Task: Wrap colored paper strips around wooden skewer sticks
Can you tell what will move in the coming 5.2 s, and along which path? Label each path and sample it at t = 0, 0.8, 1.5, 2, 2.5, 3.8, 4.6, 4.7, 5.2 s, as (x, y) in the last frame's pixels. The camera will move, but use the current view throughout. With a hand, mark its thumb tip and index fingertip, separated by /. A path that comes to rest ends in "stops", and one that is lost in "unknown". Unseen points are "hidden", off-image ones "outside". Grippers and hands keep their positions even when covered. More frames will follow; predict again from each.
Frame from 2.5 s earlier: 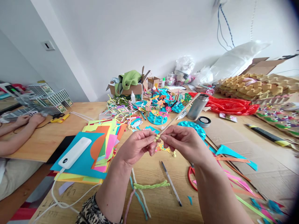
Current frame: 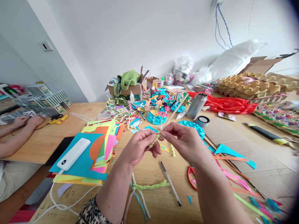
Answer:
wooden skewer stick: (171, 118) (168, 115) (170, 118) (168, 118) (168, 114) (164, 113) (168, 114) (167, 113) (156, 113)
yellow curled paper strip: (153, 142) (157, 131) (157, 132) (157, 134) (158, 133) (154, 130) (157, 131) (156, 130) (152, 129)
left hand: (160, 135)/(162, 141) (159, 133)/(157, 131) (159, 133)/(158, 136) (159, 133)/(154, 137) (160, 133)/(154, 137) (158, 131)/(152, 138) (159, 132)/(155, 139) (159, 131)/(154, 138) (154, 129)/(149, 135)
right hand: (161, 132)/(162, 137) (161, 130)/(162, 134) (160, 131)/(162, 136) (159, 132)/(160, 136) (158, 130)/(160, 135) (155, 130)/(155, 136) (156, 130)/(161, 138) (157, 129)/(160, 138) (154, 128)/(154, 130)

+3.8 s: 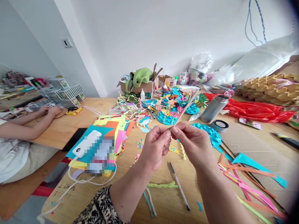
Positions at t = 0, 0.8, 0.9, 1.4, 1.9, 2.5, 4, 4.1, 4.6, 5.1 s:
wooden skewer stick: (183, 112) (188, 114) (186, 112) (173, 112) (175, 115) (178, 113) (200, 118) (200, 118) (199, 118) (202, 118)
yellow curled paper strip: (170, 129) (173, 130) (172, 130) (167, 128) (169, 129) (168, 128) (178, 136) stops
left hand: (176, 131)/(167, 137) (176, 131)/(170, 138) (175, 131)/(169, 137) (170, 128)/(163, 134) (171, 128)/(166, 134) (171, 129)/(167, 135) (184, 137)/(175, 144) stops
right hand: (171, 129)/(170, 135) (172, 130)/(176, 138) (173, 128)/(174, 138) (169, 127)/(169, 129) (171, 128)/(172, 133) (169, 129)/(169, 132) (178, 131)/(181, 142) (178, 131)/(182, 142) unknown

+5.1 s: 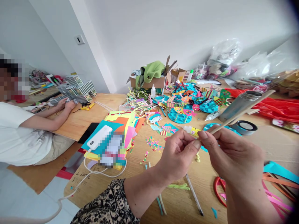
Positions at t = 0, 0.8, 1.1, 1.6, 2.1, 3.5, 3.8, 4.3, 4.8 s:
wooden skewer stick: (232, 119) (217, 117) (216, 116) (208, 118) (204, 117) (202, 120) (203, 121) (199, 124) (191, 126)
yellow curled paper strip: (199, 139) (193, 136) (194, 136) (190, 144) (186, 141) (186, 147) (188, 147) (187, 147) (181, 148)
left hand: (207, 141)/(194, 147) (200, 136)/(191, 143) (201, 136)/(191, 143) (199, 137)/(201, 143) (194, 135)/(190, 136) (196, 137)/(190, 140) (198, 140)/(195, 140) (195, 138)/(197, 142) (186, 126)/(193, 148)
right hand: (197, 134)/(205, 147) (192, 133)/(198, 143) (193, 130)/(204, 146) (197, 122)/(200, 137) (207, 118)/(194, 134) (198, 124)/(195, 136) (199, 123)/(198, 130) (197, 123)/(195, 129) (190, 125)/(190, 132)

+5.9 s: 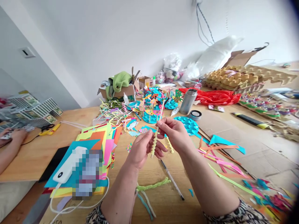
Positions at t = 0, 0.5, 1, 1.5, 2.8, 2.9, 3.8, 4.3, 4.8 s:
wooden skewer stick: (159, 124) (160, 122) (162, 121) (170, 117) (150, 125) (150, 125) hidden hidden hidden
yellow curled paper strip: (154, 145) (155, 140) (158, 135) (161, 136) (152, 137) (152, 137) (155, 132) (156, 132) (158, 134)
left hand: (153, 130)/(163, 138) (158, 134)/(163, 142) (160, 134)/(164, 143) (163, 137)/(167, 147) (160, 138)/(150, 124) (160, 139)/(151, 124) (153, 131)/(151, 133) (155, 135)/(152, 133) (158, 140)/(154, 138)
right hand: (156, 122)/(159, 128) (157, 122)/(160, 128) (159, 120)/(162, 127) (168, 115)/(171, 122) (150, 137)/(152, 140) (150, 136)/(153, 141) (158, 121)/(162, 128) (157, 122)/(160, 129) (156, 122)/(161, 130)

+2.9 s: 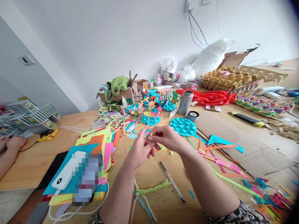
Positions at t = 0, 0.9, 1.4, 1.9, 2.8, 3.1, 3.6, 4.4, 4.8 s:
wooden skewer stick: (148, 127) hidden hidden hidden (182, 148) (183, 151) (183, 149) (181, 146) hidden
yellow curled paper strip: (149, 139) (153, 134) (154, 134) (156, 136) (157, 135) (157, 135) (159, 134) (156, 130) (139, 124)
left hand: (157, 141)/(149, 127) (151, 133)/(149, 135) (153, 137)/(150, 135) (156, 142)/(153, 140) (157, 139)/(157, 140) (159, 142)/(156, 141) (159, 142)/(157, 142) (156, 141)/(154, 140) (143, 131)/(143, 130)
right hand: (147, 138)/(151, 143) (155, 123)/(159, 130) (154, 124)/(157, 131) (154, 124)/(158, 132) (158, 123)/(161, 130) (157, 124)/(159, 131) (160, 122)/(162, 127) (163, 119)/(161, 125) (146, 132)/(147, 138)

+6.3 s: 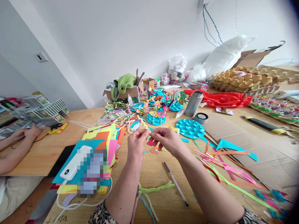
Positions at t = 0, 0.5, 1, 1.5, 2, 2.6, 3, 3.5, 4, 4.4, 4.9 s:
yellow curled paper strip: (145, 126) (152, 126) (154, 126) (155, 128) (154, 129) (160, 129) (160, 129) (159, 132) (156, 141) (155, 146) (156, 148)
left hand: (150, 130)/(149, 131) (153, 131)/(152, 132) (153, 135)/(155, 135) (155, 139)/(155, 139) (154, 136)/(153, 136) (156, 139)/(155, 140) (157, 137)/(157, 134) (160, 140)/(157, 140) (158, 135)/(157, 135) (157, 137)/(155, 136) (161, 139)/(157, 140)
right hand: (148, 134)/(150, 138) (152, 132)/(155, 137) (154, 131)/(157, 135) (155, 135)/(158, 138) (153, 133)/(156, 137) (162, 124)/(162, 126) (161, 128)/(162, 131) (160, 126)/(162, 130) (156, 131)/(159, 134) (154, 131)/(157, 136) (154, 132)/(159, 138)

